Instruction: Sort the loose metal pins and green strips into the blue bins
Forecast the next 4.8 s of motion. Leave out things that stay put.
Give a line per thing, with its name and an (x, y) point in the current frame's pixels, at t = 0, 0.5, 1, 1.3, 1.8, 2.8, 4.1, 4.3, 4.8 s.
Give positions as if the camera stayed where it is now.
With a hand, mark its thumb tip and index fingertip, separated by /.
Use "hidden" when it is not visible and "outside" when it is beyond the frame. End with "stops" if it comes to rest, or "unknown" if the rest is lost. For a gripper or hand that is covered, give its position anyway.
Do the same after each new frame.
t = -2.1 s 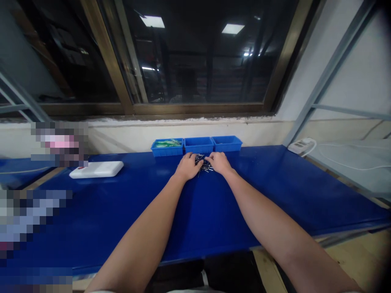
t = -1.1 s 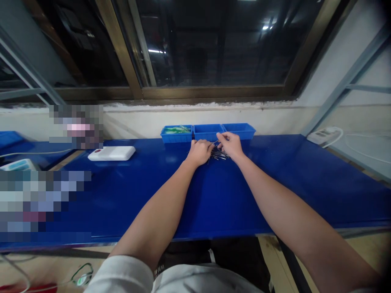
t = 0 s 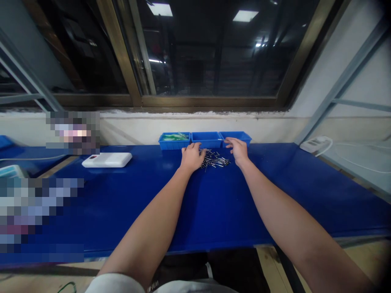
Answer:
left hand: (205, 149)/(202, 144) (200, 151)/(198, 148) (205, 155)/(203, 153) (206, 156)/(205, 154) (206, 155)/(204, 151) (203, 149)/(201, 144) (207, 155)/(205, 151) stops
right hand: (229, 139)/(225, 139) (232, 138)/(228, 140) (218, 152)/(218, 150) (216, 154)/(218, 155) (219, 151)/(218, 155) (214, 148)/(214, 142) (215, 152)/(218, 153) stops

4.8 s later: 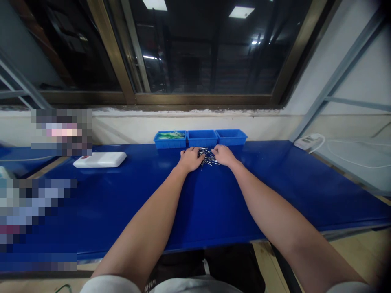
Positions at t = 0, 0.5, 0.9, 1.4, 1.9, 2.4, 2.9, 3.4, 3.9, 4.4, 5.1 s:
thin metal pin: hidden (206, 147) (205, 147) (206, 148) (213, 142) (225, 136) hidden hidden hidden hidden hidden
left hand: (204, 154)/(201, 149) (206, 154)/(208, 150) (205, 151)/(205, 153) (204, 150)/(204, 150) (198, 146)/(197, 143) (194, 146)/(194, 144) (197, 147)/(197, 148) (199, 148)/(198, 153) (201, 152)/(202, 150) (205, 153)/(206, 150) (204, 149)/(204, 155)
right hand: (212, 149)/(213, 153) (206, 150)/(210, 150) (206, 147)/(209, 150) (208, 147)/(210, 150) (218, 142)/(218, 141) (224, 143)/(225, 136) (218, 147)/(217, 143) (210, 154)/(212, 156) (211, 150)/(212, 155) (206, 149)/(207, 152) (208, 150)/(207, 149)

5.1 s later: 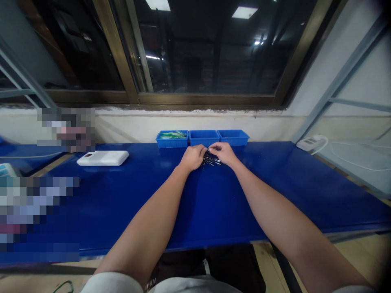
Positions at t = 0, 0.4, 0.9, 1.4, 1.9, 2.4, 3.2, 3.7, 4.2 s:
thin metal pin: (207, 148) (208, 149) (225, 137) hidden hidden hidden hidden hidden hidden
thin metal pin: hidden hidden hidden hidden hidden hidden (207, 149) (206, 148) (225, 139)
left hand: (206, 149)/(205, 154) (204, 150)/(204, 156) (198, 149)/(197, 145) (201, 153)/(196, 148) (201, 153)/(197, 148) (201, 153)/(198, 150) (203, 149)/(205, 149) (202, 148)/(204, 149) (197, 146)/(199, 144)
right hand: (209, 149)/(208, 149) (211, 149)/(211, 148) (226, 142)/(226, 136) (225, 146)/(226, 136) (215, 153)/(217, 153) (213, 153)/(213, 155) (208, 150)/(208, 152) (209, 150)/(208, 148) (224, 143)/(223, 136)

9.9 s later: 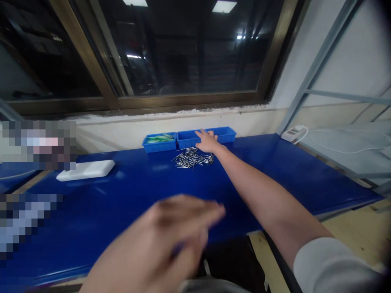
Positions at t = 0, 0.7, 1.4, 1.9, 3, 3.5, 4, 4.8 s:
thin metal pin: hidden hidden (198, 148) (195, 148) (196, 149) (212, 136) hidden hidden
right hand: (197, 145)/(195, 133) (200, 154)/(202, 155) (198, 145)/(197, 147) (198, 144)/(199, 148) (202, 144)/(200, 147) (213, 142)/(212, 135) (213, 147)/(211, 143) (201, 145)/(201, 147)

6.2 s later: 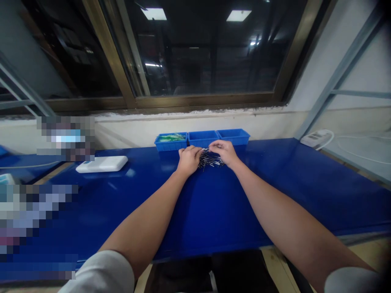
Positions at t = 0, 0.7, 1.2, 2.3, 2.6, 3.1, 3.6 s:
thin metal pin: (206, 149) (226, 136) hidden hidden hidden hidden hidden
left hand: (202, 150)/(204, 151) (196, 154)/(195, 148) (197, 155)/(196, 150) (205, 155)/(208, 149) (203, 153)/(206, 152) stops
right hand: (210, 148)/(210, 148) (229, 143)/(229, 135) (226, 144)/(230, 134) (204, 149)/(207, 151) (205, 149)/(208, 152) (206, 149)/(209, 153) (210, 146)/(211, 148)

